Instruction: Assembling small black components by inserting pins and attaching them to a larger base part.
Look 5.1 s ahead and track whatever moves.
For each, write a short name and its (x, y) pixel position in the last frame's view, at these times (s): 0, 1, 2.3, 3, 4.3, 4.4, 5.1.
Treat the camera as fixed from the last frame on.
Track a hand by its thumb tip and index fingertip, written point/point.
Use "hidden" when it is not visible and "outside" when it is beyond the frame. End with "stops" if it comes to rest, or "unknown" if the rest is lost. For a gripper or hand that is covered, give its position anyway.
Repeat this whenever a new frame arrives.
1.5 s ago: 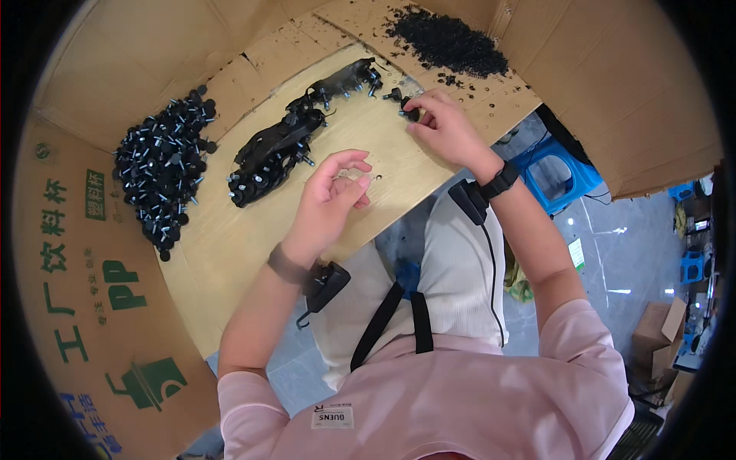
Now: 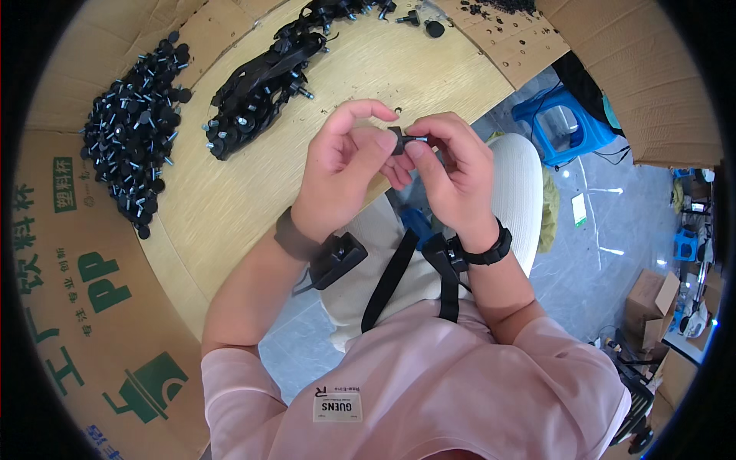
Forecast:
black rubber foot with threaded metal stud: (400, 140) (392, 120) (416, 139) (409, 137) (397, 132) (366, 109) hidden
left hand: (388, 137)/(394, 116) (383, 142)/(372, 107) (396, 161)/(399, 127) (394, 154)/(394, 119) (384, 150)/(383, 117) (364, 126)/(361, 97) (157, 123)/(135, 110)
right hand: (410, 150)/(411, 127) (435, 130)/(425, 139) (439, 131)/(427, 140) (601, 103)/(589, 98) (487, 120)/(486, 123) (545, 103)/(539, 105) (481, 183)/(481, 174)

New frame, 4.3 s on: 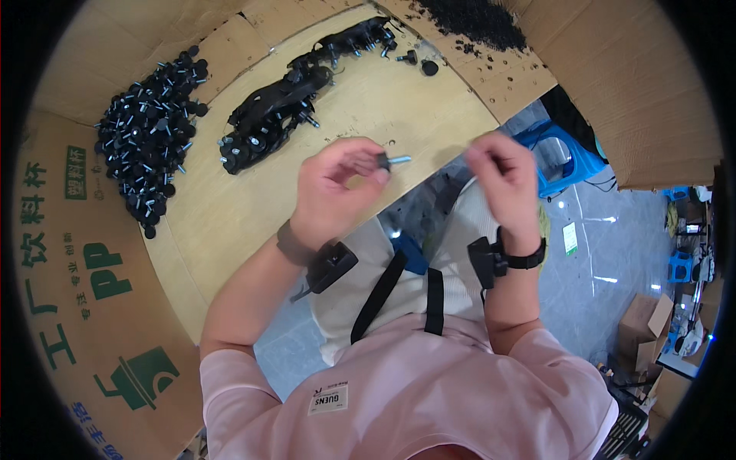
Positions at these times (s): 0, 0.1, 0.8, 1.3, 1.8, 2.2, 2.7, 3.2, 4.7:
black rubber foot with threaded metal stud: (388, 161) (364, 141) hidden hidden hidden hidden hidden hidden hidden
black rubber foot with threaded metal stud: (429, 67) (429, 67) (429, 67) (429, 67) (429, 67) (432, 70) (405, 194) (393, 223) (351, 156)
left hand: (378, 176)/(378, 147) (361, 155)/(360, 129) (183, 133)/(160, 117) (424, 250)/(423, 224) (384, 239)/(378, 212) (390, 243)/(391, 227) (411, 213)/(395, 181) (386, 234)/(370, 206) (337, 174)/(342, 160)
right hand: (469, 152)/(468, 154) (523, 136)/(517, 138) (464, 209)/(464, 201) (419, 270)/(423, 241) (495, 72)/(486, 55) (428, 79)/(438, 69) (421, 212)/(427, 188) (402, 214)/(399, 207) (359, 144)/(356, 152)

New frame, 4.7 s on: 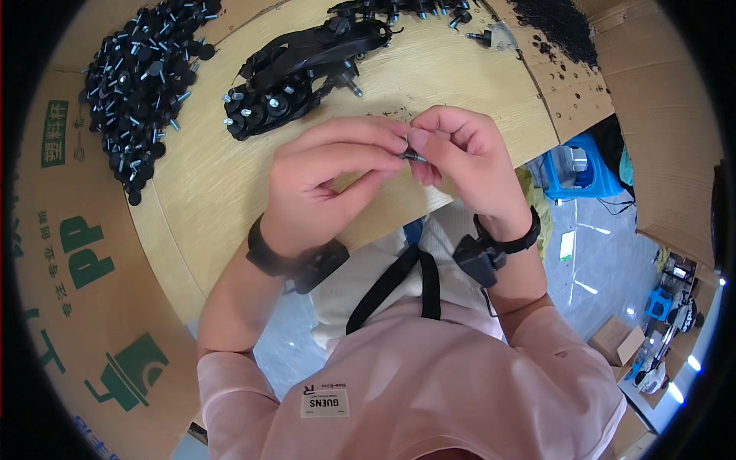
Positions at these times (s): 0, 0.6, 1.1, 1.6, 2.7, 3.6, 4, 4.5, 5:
black rubber foot with threaded metal stud: (408, 153) (399, 153) (390, 133) (405, 151) (411, 164) (412, 160) (418, 167) (404, 159) (410, 174)
left hand: (383, 168)/(396, 156) (385, 162)/(388, 133) (382, 151)/(379, 115) (399, 168)/(398, 129) (402, 178)/(408, 148) (404, 182)/(407, 142) (408, 181)/(419, 153) (397, 175)/(399, 131) (404, 183)/(416, 148)
right hand: (416, 136)/(408, 142) (461, 120)/(456, 117) (556, 87)/(569, 61) (424, 152)/(423, 146) (417, 143)/(415, 151) (426, 151)/(424, 151) (437, 133)/(420, 141) (424, 170)/(416, 147) (428, 174)/(425, 164)

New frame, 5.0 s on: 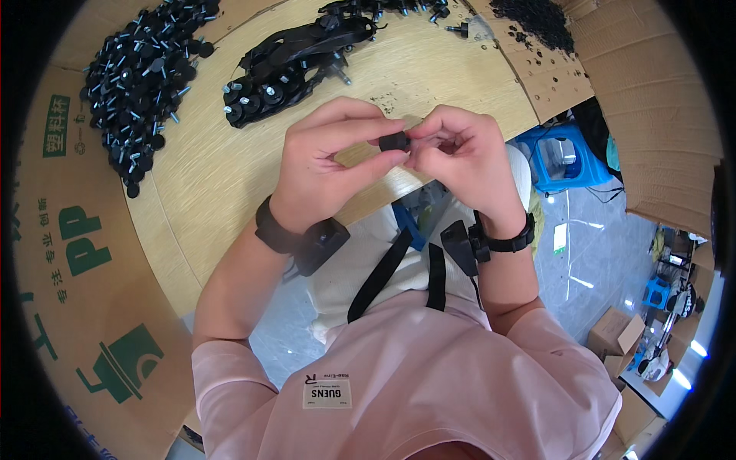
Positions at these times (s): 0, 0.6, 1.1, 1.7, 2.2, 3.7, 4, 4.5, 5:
black rubber foot with threaded metal stud: (396, 143) (396, 139) (402, 132) (388, 131) (394, 135) (387, 126) (394, 130) (350, 100) hidden
left hand: (392, 156)/(401, 121) (383, 148)/(391, 121) (389, 156)/(392, 125) (376, 136)/(381, 113) (385, 142)/(393, 119) (378, 146)/(380, 113) (385, 153)/(392, 126) (329, 87)/(332, 73) (293, 123)/(283, 97)
right hand: (414, 149)/(411, 141) (414, 141)/(410, 134) (432, 134)/(418, 141) (436, 138)/(437, 119) (412, 144)/(412, 128) (543, 111)/(531, 99) (422, 162)/(405, 175) (460, 148)/(459, 151) (473, 171)/(463, 159)

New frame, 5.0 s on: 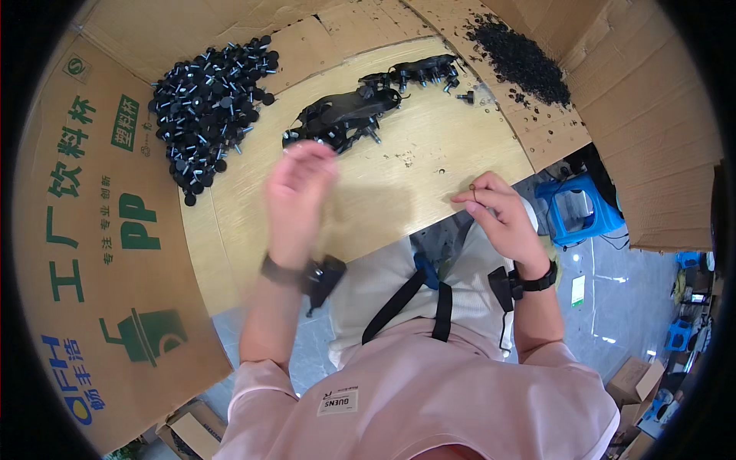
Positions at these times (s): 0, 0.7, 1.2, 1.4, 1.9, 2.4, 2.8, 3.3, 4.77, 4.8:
black rubber foot with threaded metal stud: (467, 97) (467, 97) (406, 158) (406, 174) (397, 178) (418, 189) (409, 182) (413, 195) (397, 178) (398, 179)
left hand: (334, 168)/(327, 148) (409, 228)/(414, 216) (403, 170)/(394, 144) (395, 175)/(395, 159) (394, 188)/(396, 163) (398, 199)/(407, 185) (400, 196)/(400, 165) (400, 204)/(403, 194) (381, 165)/(382, 160) (381, 166)/(381, 161)
right hand: (469, 211)/(461, 201) (474, 103)/(473, 79) (415, 153)/(407, 147) (411, 174)/(412, 166) (403, 171)/(413, 181) (418, 164)/(418, 194) (419, 182)/(417, 171) (423, 177)/(421, 192) (424, 179)/(412, 161) (424, 179)/(412, 162)

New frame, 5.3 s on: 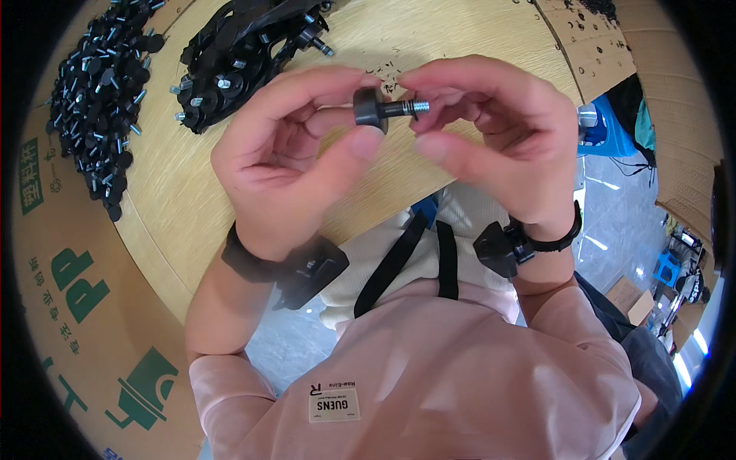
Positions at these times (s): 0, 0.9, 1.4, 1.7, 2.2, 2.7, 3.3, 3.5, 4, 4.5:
black rubber foot with threaded metal stud: (381, 109) (395, 122) (390, 120) (409, 130) (397, 118) (412, 130) (402, 122) (410, 132) (409, 129) (424, 128)
left hand: (372, 148)/(353, 79) (383, 168)/(374, 136) (372, 142)/(369, 89) (381, 164)/(396, 143) (376, 149)/(379, 96) (386, 159)/(412, 131) (385, 149)/(391, 101) (388, 157)/(404, 118) (391, 156)/(404, 114) (397, 158)/(416, 141)
right hand: (431, 119)/(423, 85) (434, 114)/(418, 137) (427, 114)/(428, 89) (430, 120)/(421, 109) (427, 128)/(419, 100) (431, 125)/(424, 111) (430, 136)/(425, 114) (432, 128)/(426, 110) (435, 140)/(424, 114) (432, 132)/(428, 112)

